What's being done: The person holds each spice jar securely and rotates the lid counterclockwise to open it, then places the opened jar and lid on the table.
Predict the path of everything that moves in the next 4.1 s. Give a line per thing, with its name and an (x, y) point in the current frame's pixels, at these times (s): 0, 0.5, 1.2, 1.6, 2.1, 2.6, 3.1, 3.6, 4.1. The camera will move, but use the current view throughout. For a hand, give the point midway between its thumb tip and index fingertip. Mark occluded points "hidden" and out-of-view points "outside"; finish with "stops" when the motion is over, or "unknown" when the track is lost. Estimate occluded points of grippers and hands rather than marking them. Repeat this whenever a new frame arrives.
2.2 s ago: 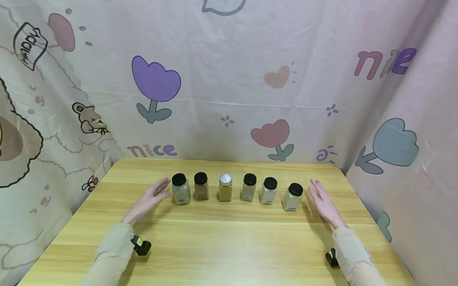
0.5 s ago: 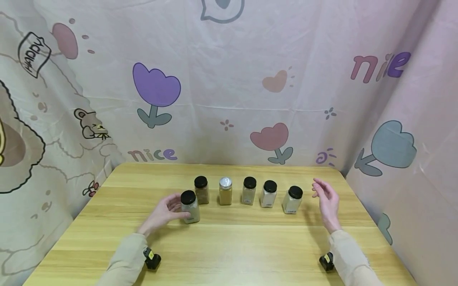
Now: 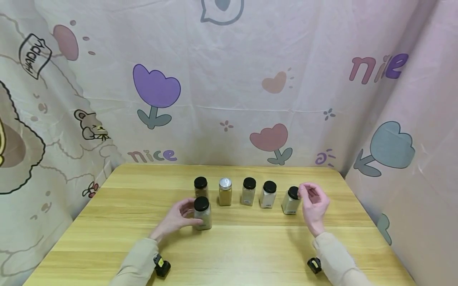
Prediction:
glass spice jar with pale grey powder: (203, 217) (217, 219) (228, 222) stops
black jar lid with white liner: (202, 203) (216, 206) (228, 207) stops
left hand: (195, 215) (210, 217) (223, 218) stops
right hand: (298, 188) (257, 199) (223, 210) stops

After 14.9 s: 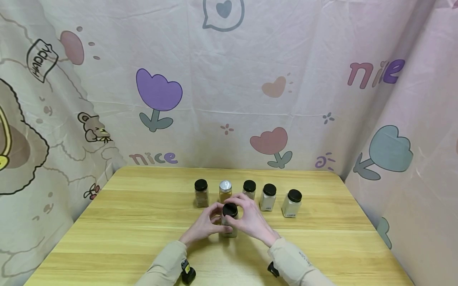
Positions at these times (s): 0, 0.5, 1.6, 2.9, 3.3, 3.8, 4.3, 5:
black jar lid with white liner: (230, 210) (230, 210) (230, 209) (230, 210) (230, 208) (237, 204) (242, 205) (243, 215)
right hand: (221, 212) (220, 211) (219, 211) (221, 212) (222, 211) (228, 205) (235, 208) (236, 218)

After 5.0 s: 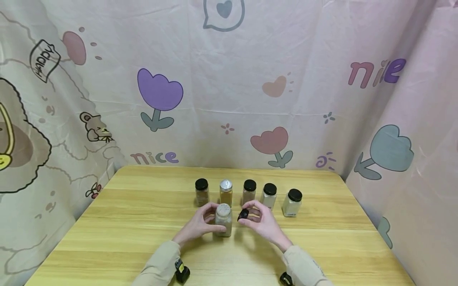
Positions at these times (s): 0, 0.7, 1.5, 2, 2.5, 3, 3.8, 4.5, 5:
glass spice jar with pale grey powder: (223, 222) (203, 218) (185, 208) (182, 203) (181, 199) (181, 196) (181, 192) stops
black jar lid with white liner: (243, 214) (241, 223) (240, 227) (238, 229) (235, 230) (228, 230) (198, 220) (180, 215) (179, 215)
left hand: (219, 220) (197, 217) (177, 206) (173, 198) (171, 195) (170, 193) (171, 189) (168, 186) (159, 183)
right hand: (236, 217) (233, 224) (233, 229) (230, 230) (228, 231) (221, 230) (189, 222) (173, 215) (172, 216)

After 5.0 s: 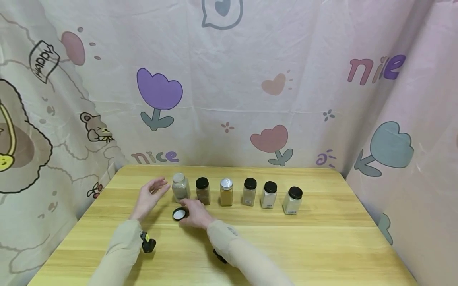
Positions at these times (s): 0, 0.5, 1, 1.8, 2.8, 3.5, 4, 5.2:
black-lidded jar of brown spice: (203, 191) (203, 191) (203, 191) (203, 191) (210, 202) (226, 216) (234, 219) (235, 219)
left hand: (160, 182) (162, 187) (179, 192) (195, 187) (206, 200) (224, 215) (232, 219) (232, 219)
right hand: (173, 215) (187, 220) (206, 216) (234, 211) (241, 209) (232, 211) (227, 213) (226, 213)

